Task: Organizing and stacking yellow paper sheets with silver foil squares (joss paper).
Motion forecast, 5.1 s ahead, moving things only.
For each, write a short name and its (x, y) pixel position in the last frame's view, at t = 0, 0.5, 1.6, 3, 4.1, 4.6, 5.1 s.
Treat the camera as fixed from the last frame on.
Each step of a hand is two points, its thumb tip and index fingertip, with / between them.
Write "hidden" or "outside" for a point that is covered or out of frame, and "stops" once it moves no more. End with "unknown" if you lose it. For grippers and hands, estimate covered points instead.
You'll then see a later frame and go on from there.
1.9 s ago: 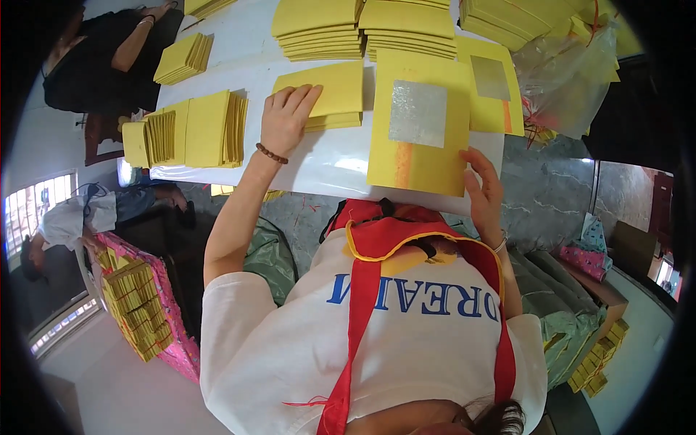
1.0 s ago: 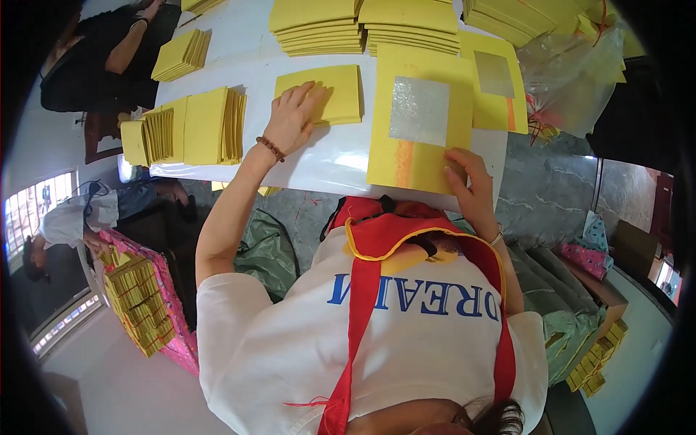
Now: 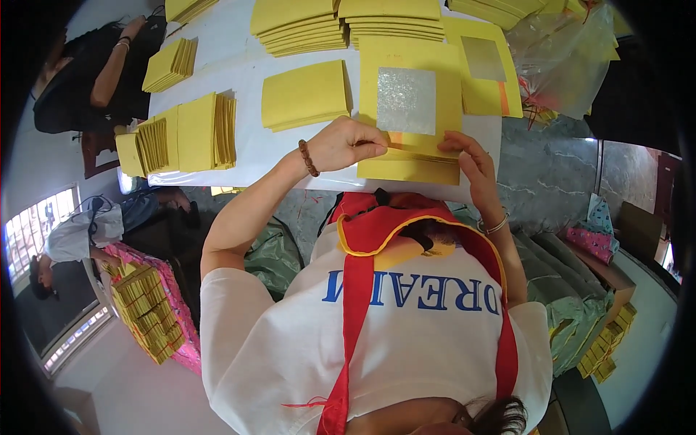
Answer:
yellow joss paper bundle: (409, 107) (408, 106) (412, 123) (410, 114) (405, 112) (329, 76) (305, 91)
left hand: (381, 151)/(382, 149) (379, 147)/(380, 146) (367, 141)/(366, 135) (413, 129)/(413, 95) (397, 153)/(415, 126) (319, 108)/(329, 75) (298, 117)/(313, 91)
right hand: (458, 153)/(446, 135) (446, 159)/(444, 136) (443, 151)/(450, 132) (437, 133)/(442, 114) (438, 165)/(433, 142) (480, 142)/(472, 129) (463, 144)/(456, 134)

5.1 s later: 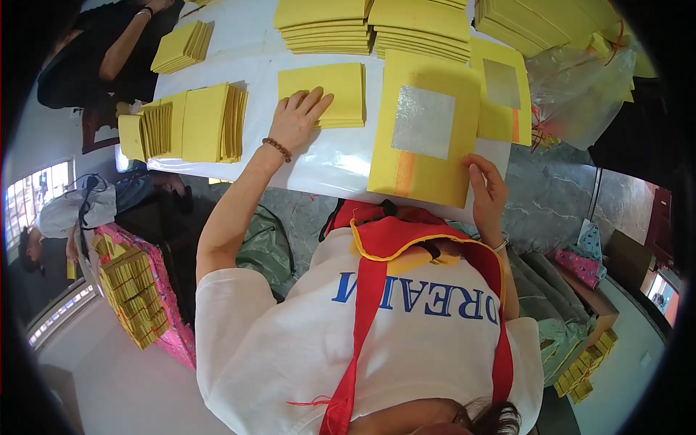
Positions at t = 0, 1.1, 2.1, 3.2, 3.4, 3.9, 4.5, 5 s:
yellow joss paper bundle: (424, 127) (424, 127) (425, 126) (422, 159) (423, 153) (420, 135) stops
left hand: (310, 118)/(329, 94) (387, 191)/(405, 166) (388, 163)/(389, 164) (366, 175)/(394, 163) (378, 175)/(381, 161) (382, 140)/(375, 137) (388, 135)/(376, 106) (430, 170)/(439, 138)
right hand: (473, 168)/(468, 157) (448, 173)/(445, 163) (485, 161)/(450, 159) (454, 190)/(457, 170) (450, 191)/(451, 172) (449, 156)/(458, 130) (447, 156)/(455, 133) (449, 159)/(458, 136)

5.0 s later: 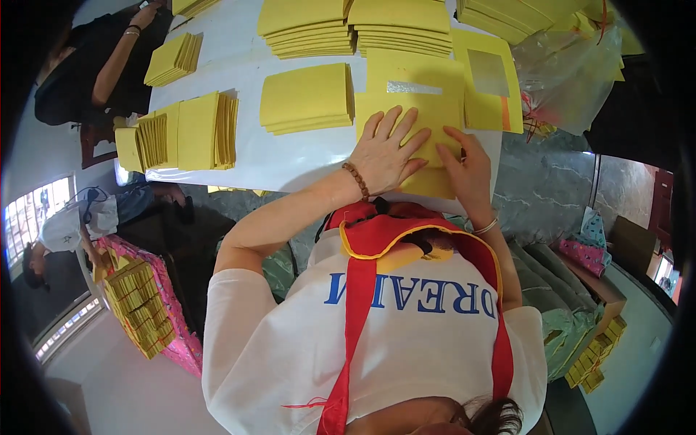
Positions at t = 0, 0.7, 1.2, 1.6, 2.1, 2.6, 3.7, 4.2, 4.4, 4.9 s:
yellow joss paper bundle: (409, 129) (410, 127) (365, 94) (304, 88) stops
left hand: (420, 163)/(427, 130) (409, 168)/(418, 135) (334, 116)/(349, 85) (293, 109)/(302, 87) (302, 131)/(311, 99) (305, 126)/(313, 91) (388, 181)/(387, 172) (386, 162)/(386, 160) (382, 163)/(384, 162) (381, 160)/(385, 153)
right hand: (439, 151)/(447, 128) (427, 169)/(434, 133) (479, 157)/(477, 126) (440, 170)/(437, 145) stops

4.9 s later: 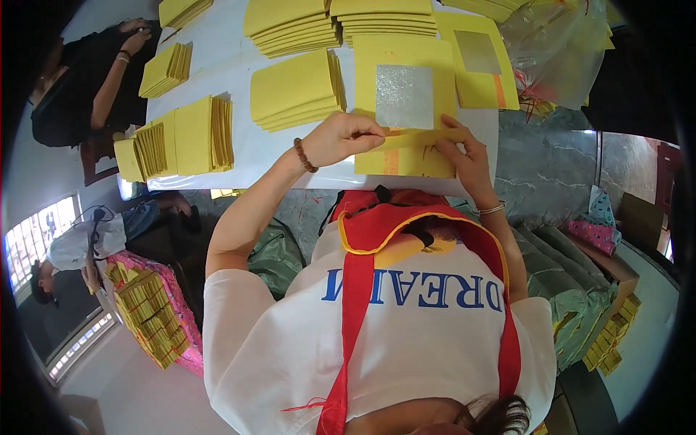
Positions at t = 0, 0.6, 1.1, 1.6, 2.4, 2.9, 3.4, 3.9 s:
yellow joss paper bundle: (406, 102) (403, 108) (403, 124) (399, 115) stops
left hand: (376, 146)/(380, 139) (356, 130)/(370, 115) (358, 150)/(361, 140) (358, 127)/(359, 132) (372, 118)/(363, 95) (408, 140)/(409, 111) (397, 146)/(403, 115) (380, 149)/(396, 121)
right hand: (444, 139)/(438, 124) (447, 142)/(444, 121) (438, 160)/(437, 150) (436, 129)/(443, 107) (435, 126)/(437, 111) (437, 127)/(442, 109) (397, 174)/(401, 131) (440, 141)/(433, 113)

